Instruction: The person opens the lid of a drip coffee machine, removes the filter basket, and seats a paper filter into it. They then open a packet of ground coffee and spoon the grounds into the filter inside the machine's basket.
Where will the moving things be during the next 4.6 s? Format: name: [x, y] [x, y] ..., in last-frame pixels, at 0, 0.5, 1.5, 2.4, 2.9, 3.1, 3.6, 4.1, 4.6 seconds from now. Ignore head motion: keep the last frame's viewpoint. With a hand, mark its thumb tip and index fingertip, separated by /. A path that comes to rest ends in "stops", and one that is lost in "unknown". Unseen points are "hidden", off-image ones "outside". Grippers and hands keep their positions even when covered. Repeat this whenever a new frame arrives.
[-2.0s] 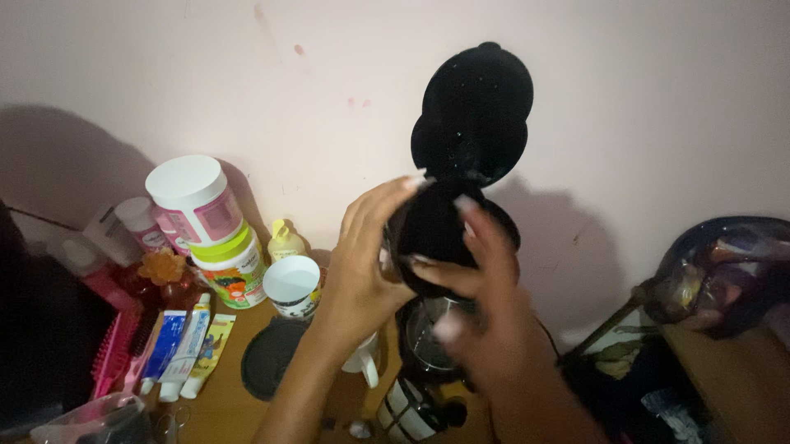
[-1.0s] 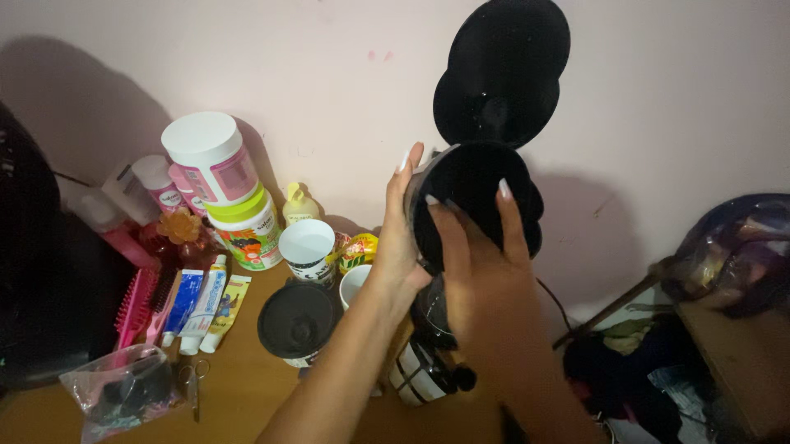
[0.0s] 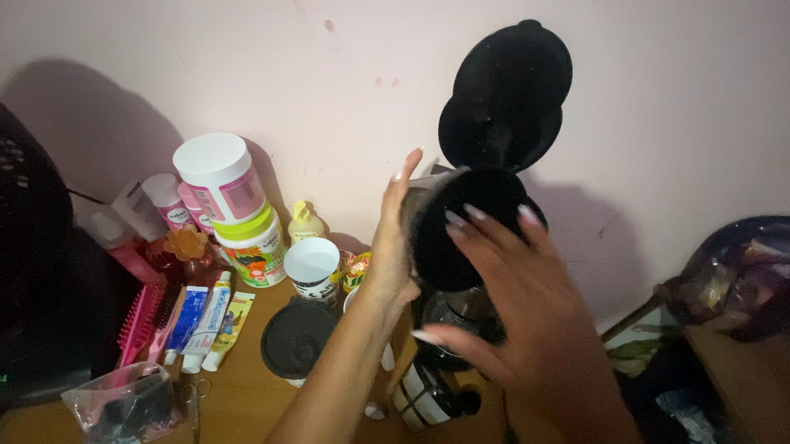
black plastic filter basket: [462, 228] [465, 217] [486, 225] [432, 212] [474, 227] [518, 228] [497, 240] [492, 253] [487, 259]
left hand: [394, 176]/[423, 152] [410, 182]/[400, 146] [457, 217]/[402, 141] [376, 189]/[412, 185] [402, 192]/[452, 185] [449, 188]/[470, 177] [473, 203]/[468, 190] [466, 220]/[463, 216] [461, 231]/[455, 227]
right hand: [432, 338]/[467, 241] [479, 250]/[469, 201] [496, 243]/[467, 251] [435, 312]/[447, 264] [542, 235]/[527, 210] [575, 213]/[566, 183] [534, 206]/[531, 194] [512, 220]/[519, 222] [506, 234]/[516, 232]

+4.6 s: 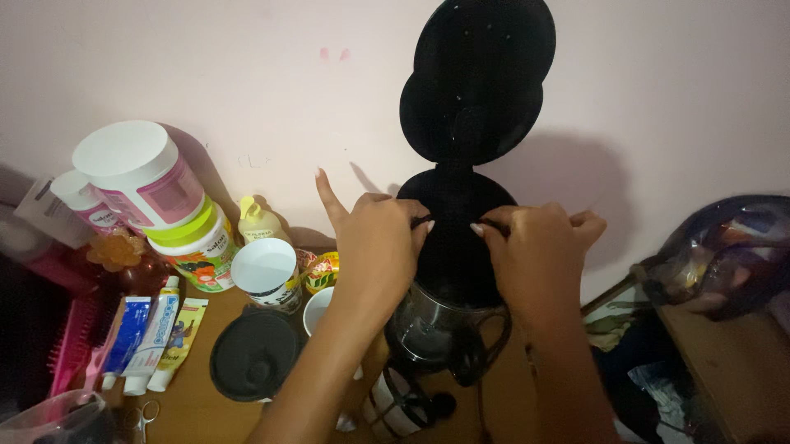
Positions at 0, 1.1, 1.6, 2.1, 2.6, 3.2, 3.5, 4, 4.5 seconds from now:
black plastic filter basket: [457, 259] [460, 277] stops
mesh coffee filter with black frame: [400, 405] [400, 398] [408, 402] [406, 412] [364, 339] [441, 183] [472, 204] [491, 207] [455, 224]
small black measuring scoop: [441, 406] [441, 406] [424, 395] [432, 373] [445, 332] [568, 221] [559, 230] [541, 247] [520, 267]
left hand: [428, 225]/[422, 220] [417, 420]/[398, 345] [422, 438]/[391, 350] outside/[409, 359] [387, 390]/[332, 283] [470, 251]/[381, 109] [483, 261]/[429, 121] [397, 207]/[392, 145] [431, 182]/[416, 187]
right hand: [478, 226]/[489, 223] [490, 343]/[510, 337] [427, 407]/[415, 383] [427, 403]/[415, 389] [439, 336]/[422, 324] [604, 178]/[610, 170] [529, 186]/[505, 167] [541, 184]/[525, 167] [500, 226]/[508, 181]

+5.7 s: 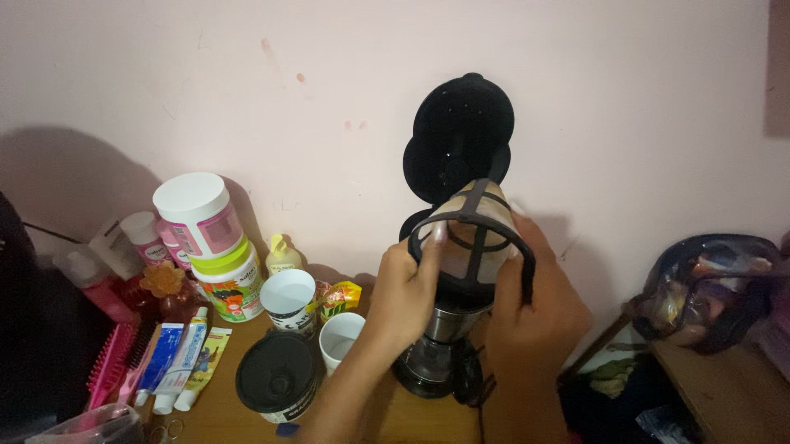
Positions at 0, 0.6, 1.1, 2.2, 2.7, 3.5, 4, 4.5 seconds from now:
mesh coffee filter with black frame: [470, 237] [420, 224] [468, 250] [467, 249] [447, 227] [459, 243] [442, 227] [448, 236]
small black measuring scoop: [527, 281] [515, 288] hidden hidden hidden [514, 294] hidden hidden
left hand: [436, 234]/[445, 258] [450, 254]/[409, 177] [465, 290]/[450, 202] [463, 294]/[462, 201] [459, 260]/[456, 164] [471, 251]/[445, 181] [385, 217]/[363, 180] [477, 289]/[397, 180]
right hand: [514, 250]/[523, 218] [488, 278]/[486, 218] [471, 259]/[488, 219] [481, 253]/[494, 208] [474, 230]/[478, 193] [472, 271]/[490, 215] [453, 277]/[483, 230] [528, 253]/[523, 226]

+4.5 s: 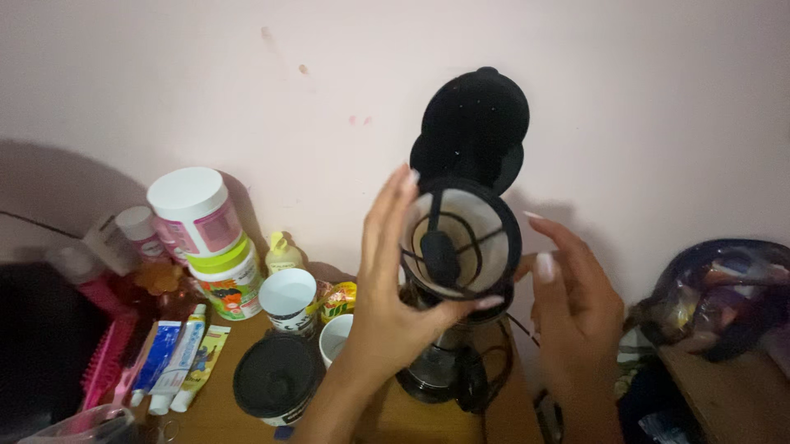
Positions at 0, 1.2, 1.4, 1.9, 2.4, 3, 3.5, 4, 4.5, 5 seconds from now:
mesh coffee filter with black frame: [458, 242] [467, 292] [465, 297] [465, 298] [466, 296] [450, 285] stops
small black measuring scoop: hidden hidden hidden hidden hidden hidden hidden [398, 397] [384, 392] [375, 416]
yellow coffee packet: [338, 298] [338, 298] [338, 298] [338, 298] [338, 298] [338, 298] [351, 293] [356, 279] [353, 259] [363, 261]
left hand: [488, 299]/[406, 182] [430, 283]/[437, 264] [433, 291]/[438, 277] [442, 327]/[443, 302] [453, 344]/[446, 311] [331, 299]/[342, 276] [336, 276]/[337, 273] [349, 253]/[353, 250] [344, 233]/[347, 223] [371, 233]/[372, 208]
right hand: [542, 260]/[536, 231] [469, 255]/[467, 253] [464, 261]/[465, 253] [475, 269]/[489, 256] [511, 269]/[497, 273] [414, 299]/[413, 281] [422, 384]/[417, 356] [418, 432]/[416, 417] [397, 416]/[386, 387] [324, 296]/[403, 215]

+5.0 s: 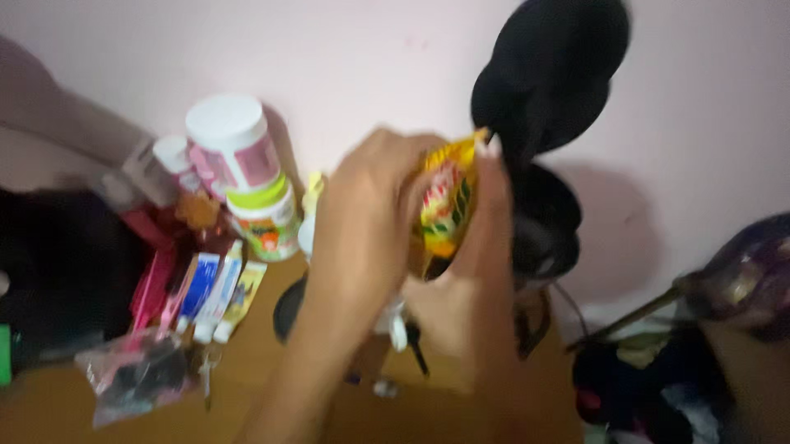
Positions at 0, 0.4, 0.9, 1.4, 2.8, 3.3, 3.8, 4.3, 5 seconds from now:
yellow coffee packet: [447, 197] [539, 179] [539, 212] [506, 202] [474, 237] [479, 260] [483, 275] [475, 277] [484, 315]
yellow strip of packet wrapper: hidden hidden hidden hidden hidden hidden [591, 254] [587, 262] [576, 274]
left hand: [437, 171]/[441, 142] [474, 166]/[499, 97] [514, 293]/[477, 155] [490, 252]/[413, 164] [472, 268]/[405, 204] [466, 280]/[424, 210] [469, 279]/[439, 216] [479, 295]/[446, 222] [453, 367]/[481, 275]
right hand: [377, 240]/[483, 151] [452, 233]/[573, 133] [476, 258]/[544, 149] [509, 263]/[545, 223] [495, 262]/[504, 249] [522, 260]/[516, 250] [526, 283]/[563, 256] [528, 285]/[540, 255] [514, 284]/[526, 210]

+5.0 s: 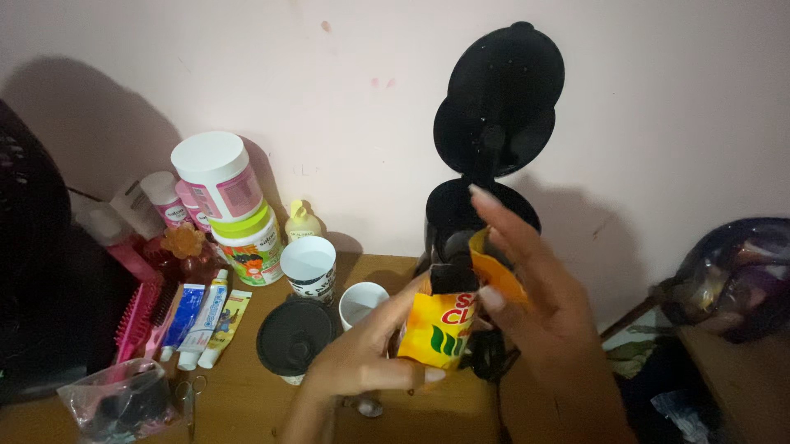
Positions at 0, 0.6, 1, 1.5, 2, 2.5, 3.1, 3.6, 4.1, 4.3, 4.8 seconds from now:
yellow coffee packet: [439, 318] [432, 313] [461, 311] [465, 337] [406, 297] [406, 301] [380, 321] [356, 319] [394, 294] [429, 295] [432, 277]
yellow strip of packet wrapper: [496, 271] [470, 278] [539, 254] [673, 238] [523, 316] [423, 388] [425, 390] [427, 392] [427, 392] [427, 392] hidden
spoon with blue handle: [352, 403] [352, 403] [352, 403] [352, 403] [352, 403] [352, 403] [359, 405] [363, 406] [510, 346] [628, 305] [528, 213]
left hand: [429, 376]/[455, 287] [466, 358]/[466, 272] [481, 350]/[491, 263] [470, 374]/[500, 287] [428, 340]/[418, 258] [412, 352]/[401, 255] [392, 376]/[365, 290] [371, 363]/[332, 283] [417, 332]/[370, 238] [443, 320]/[405, 240] [460, 303]/[410, 217]
right hand: [479, 293]/[484, 223] [472, 289]/[466, 222] [517, 247]/[496, 235] [637, 219]/[598, 221] [525, 322]/[520, 326] [435, 395]/[434, 384] [393, 402]/[387, 385] [338, 378]/[341, 361] [525, 360]/[517, 353] [663, 315]/[640, 316] [554, 316]/[553, 280]

